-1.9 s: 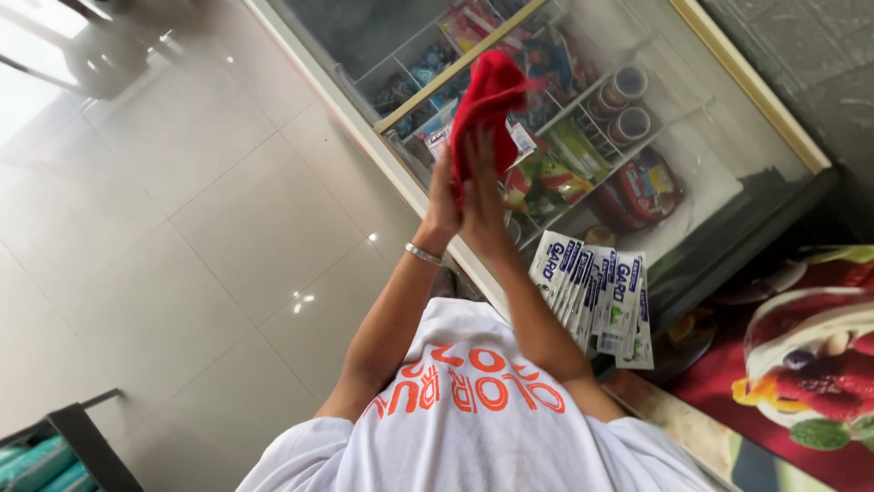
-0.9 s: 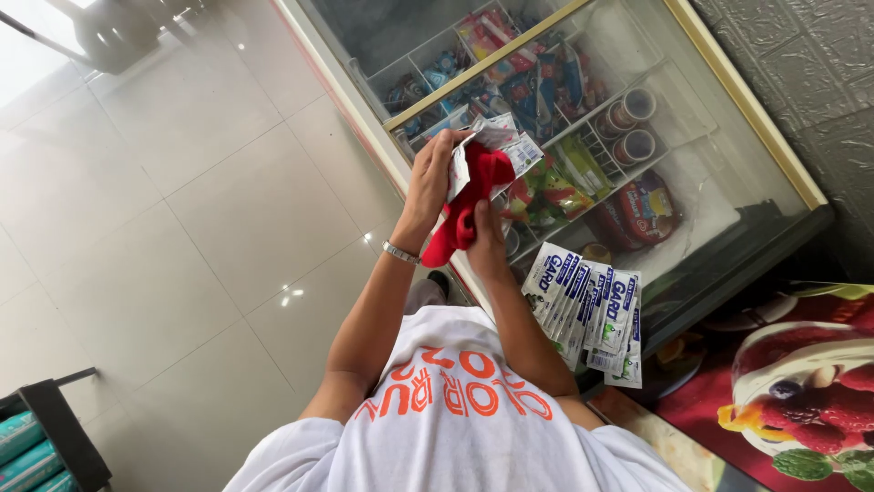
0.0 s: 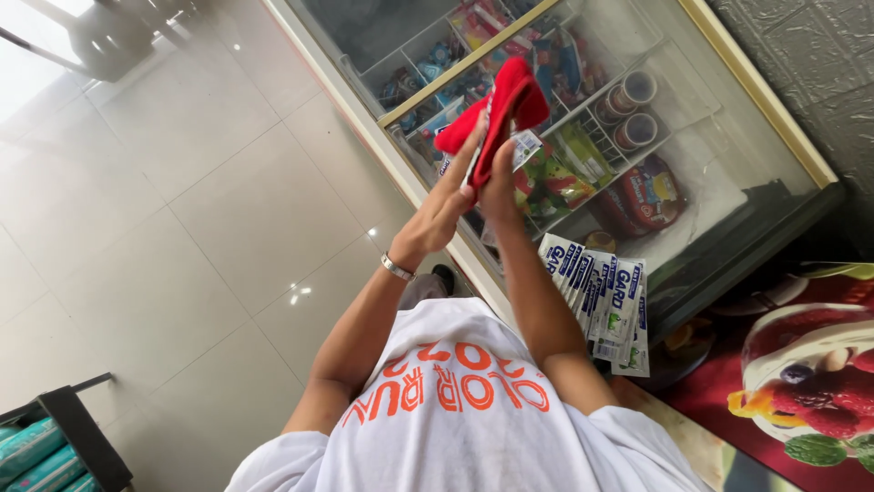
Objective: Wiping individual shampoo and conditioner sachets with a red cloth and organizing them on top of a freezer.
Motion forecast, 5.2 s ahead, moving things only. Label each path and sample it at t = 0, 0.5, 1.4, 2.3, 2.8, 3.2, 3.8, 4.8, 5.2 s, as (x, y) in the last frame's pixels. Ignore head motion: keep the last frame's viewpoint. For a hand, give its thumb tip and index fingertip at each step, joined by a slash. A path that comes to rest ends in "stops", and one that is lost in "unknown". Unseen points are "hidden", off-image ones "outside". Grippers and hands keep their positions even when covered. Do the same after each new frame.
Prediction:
red cloth: (505, 112) (483, 142) (652, 206) (614, 202) (541, 167) (555, 206) (537, 211) (582, 236) (563, 217)
white Gard sachet: (554, 260) (554, 260) (554, 260) (538, 245) (549, 235) (565, 220) (571, 214) (557, 205) (532, 183)
left hand: (473, 189)/(486, 130) (444, 183)/(453, 142) (455, 161)/(454, 135) (530, 227)/(525, 213) (515, 200)/(514, 184) (527, 212)/(557, 194) (545, 206)/(565, 206) (511, 179)/(539, 173) (512, 168)/(496, 129)
right hand: (512, 142)/(496, 114) (434, 225)/(443, 161) (692, 217)/(706, 193) (661, 213)/(657, 194) (473, 222)/(479, 173) (590, 194)/(584, 187) (593, 219)/(587, 195) (616, 215)/(623, 196) (553, 200)/(580, 179)

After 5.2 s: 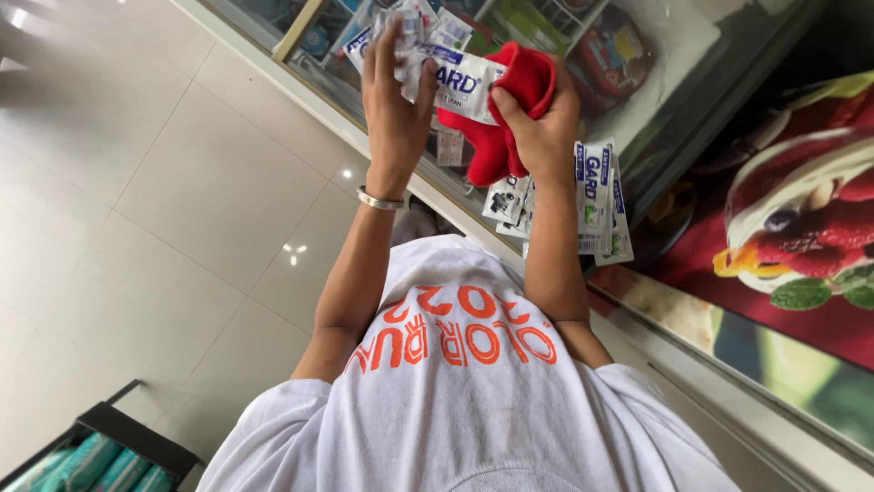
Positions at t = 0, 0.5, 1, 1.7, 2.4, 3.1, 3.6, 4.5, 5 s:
red cloth: (508, 112) (425, 137) (450, 63) (575, 67) (603, 89) (432, 32) (408, 28) (401, 69) (363, 22)
white Gard sachet: (453, 82) (380, 83) (394, 71) (409, 58) (424, 70) hidden hidden hidden hidden
white Gard sachet: (508, 195) (508, 195) (508, 195) (508, 195) (514, 172) hidden hidden (335, 68) hidden
left hand: (436, 67)/(400, 20) (382, 90)/(389, 46) (431, 91)/(424, 39) (388, 56)/(394, 25) (502, 181)/(523, 121) (413, 107)/(421, 71) (361, 128)/(342, 37) (265, 89)/(261, 49) (383, 161)/(345, 60)
right hand: (492, 95)/(518, 58) (428, 152)/(419, 120) (414, 106)/(437, 72) (613, 60)/(627, 35) (638, 62)/(653, 37) (397, 124)/(401, 60) (382, 107)/(390, 47) (395, 100)/(407, 89) (376, 109)/(377, 88)

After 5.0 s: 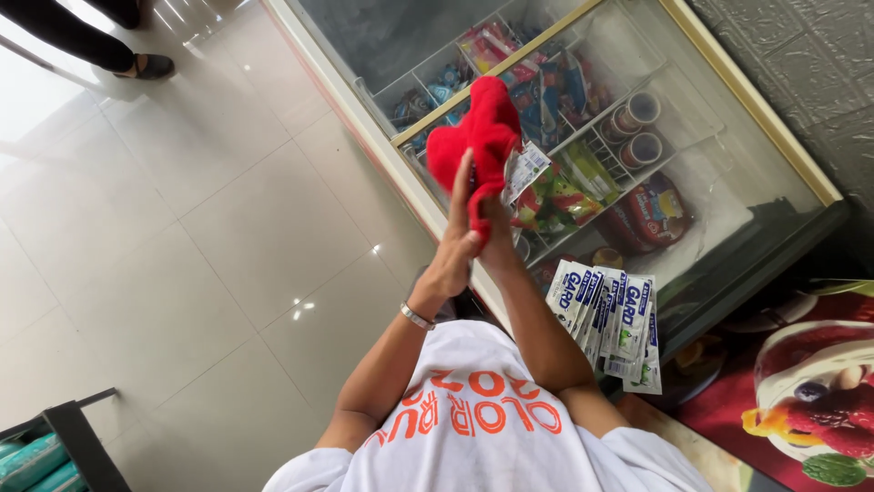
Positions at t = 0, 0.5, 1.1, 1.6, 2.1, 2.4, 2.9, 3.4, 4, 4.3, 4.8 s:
red cloth: (478, 139) (466, 174) (453, 180) (564, 156) (646, 268) (671, 279) (626, 230) (489, 190) (417, 167) (365, 185) (320, 185)
white Gard sachet: hidden hidden (422, 162) (490, 150) (526, 190) (526, 190) (526, 190) hidden hidden hidden hidden
white Gard sachet: (567, 291) (567, 291) (567, 291) (567, 291) (567, 291) (575, 302) (568, 297) (501, 277) (377, 240) (359, 232) (273, 157)
left hand: (482, 236)/(472, 160) (457, 229)/(447, 165) (395, 169)/(410, 158) (468, 152)/(483, 131) (546, 249)/(561, 230) (559, 300)/(577, 264) (551, 280)/(543, 265) (448, 218)/(473, 210) (349, 217)/(390, 189) (323, 208)/(355, 189) (237, 170)/(160, 150)
right hand: (466, 200)/(471, 186) (459, 228)/(457, 201) (432, 226)/(439, 193) (618, 181)/(613, 165) (699, 299)/(699, 278) (714, 316)/(710, 295) (674, 236)/(674, 231) (464, 260)/(474, 221) (479, 176)/(458, 162) (442, 176)/(413, 162) (331, 177)/(331, 180)

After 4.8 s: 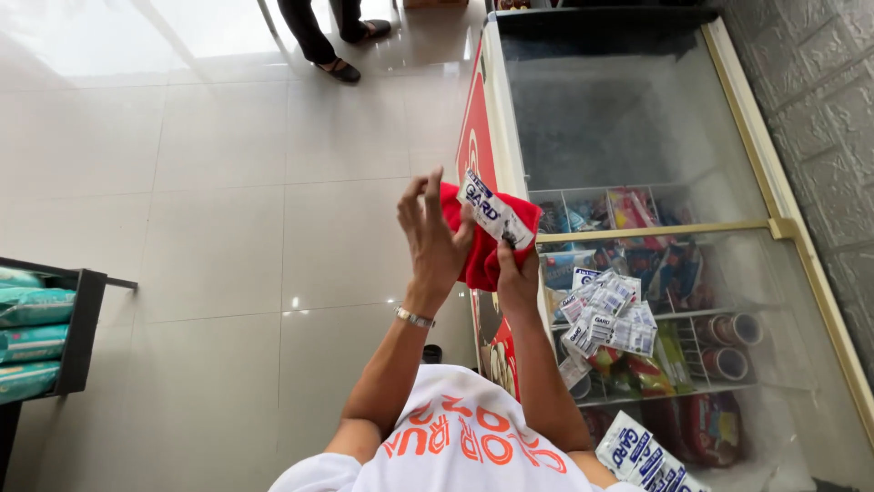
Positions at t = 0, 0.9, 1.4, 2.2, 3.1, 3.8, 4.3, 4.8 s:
red cloth: (492, 243) (427, 272) outside outside (393, 391) (452, 319) (468, 321) (596, 331)
white Gard sachet: (494, 210) (393, 285) outside outside (341, 446) (412, 364) hidden hidden
left hand: (466, 205)/(441, 167) (441, 355)/(389, 274) outside outside outside/(332, 380) (379, 410)/(426, 278) (423, 358)/(472, 284) (577, 343)/(622, 312)
right hand: (505, 242)/(502, 244) (479, 316)/(429, 309) (322, 490)/outside outside outside/(385, 413) (444, 366)/(431, 333) (456, 369)/(439, 331) (512, 404)/(504, 346)

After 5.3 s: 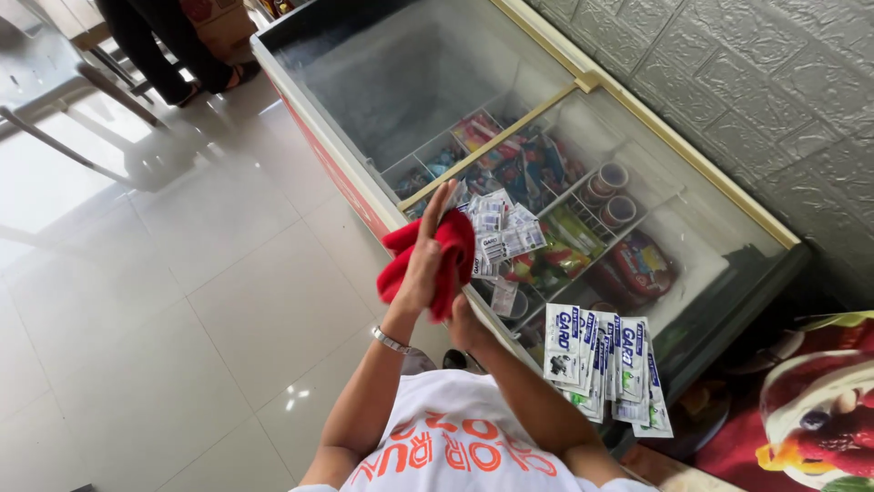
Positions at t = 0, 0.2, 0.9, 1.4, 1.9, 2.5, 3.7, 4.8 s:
red cloth: (440, 260) (482, 219) (487, 201) (469, 205) (434, 228) (415, 203) (653, 318) (579, 239)
white Gard sachet: hidden hidden (495, 229) (448, 204) (426, 195) (395, 148) (505, 251) (505, 251)
white Gard sachet: (563, 343) (563, 343) (563, 343) (563, 343) (563, 343) (563, 343) (563, 343) (490, 220)
left hand: (434, 248)/(446, 186) (487, 267)/(456, 186) (482, 246)/(500, 195) (419, 219)/(447, 168) (414, 200)/(415, 181) (399, 182)/(393, 139) (516, 239)/(515, 204) (476, 247)/(468, 198)
right hand: (466, 299)/(434, 281) (480, 270)/(439, 269) (515, 216)/(515, 205) (450, 208)/(455, 192) (437, 204)/(443, 202) (424, 232)/(416, 210) (686, 354)/(707, 330) (548, 276)/(549, 243)

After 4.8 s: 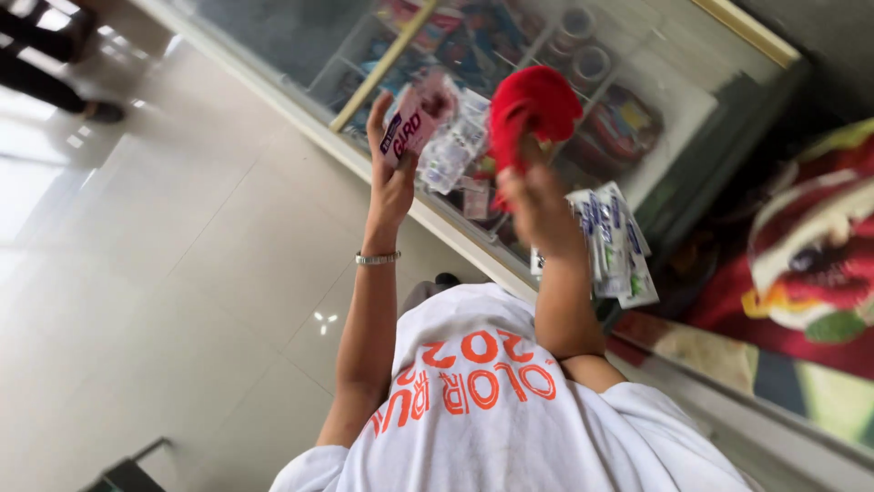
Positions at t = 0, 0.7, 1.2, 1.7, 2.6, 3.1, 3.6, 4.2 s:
red cloth: (530, 116) (382, 155) (331, 181) (349, 139) (339, 188) (330, 179) (356, 170) (478, 121)
white Gard sachet: (417, 119) (336, 201) (325, 212) (316, 221) (300, 177) (303, 154) (306, 130) (416, 155)
left hand: (416, 154)/(387, 95) (397, 245)/(350, 166) (334, 236)/(287, 173) (318, 220)/(311, 167) (311, 171)/(214, 187) (346, 213)/(274, 157) (357, 192)/(318, 120) (378, 186)/(405, 97)
right hand: (499, 171)/(496, 129) (382, 223)/(377, 173) (341, 232)/(330, 181) (402, 122)/(390, 124) (352, 177)/(340, 166) (379, 179)/(318, 174) (389, 280)/(339, 198) (475, 130)/(477, 110)

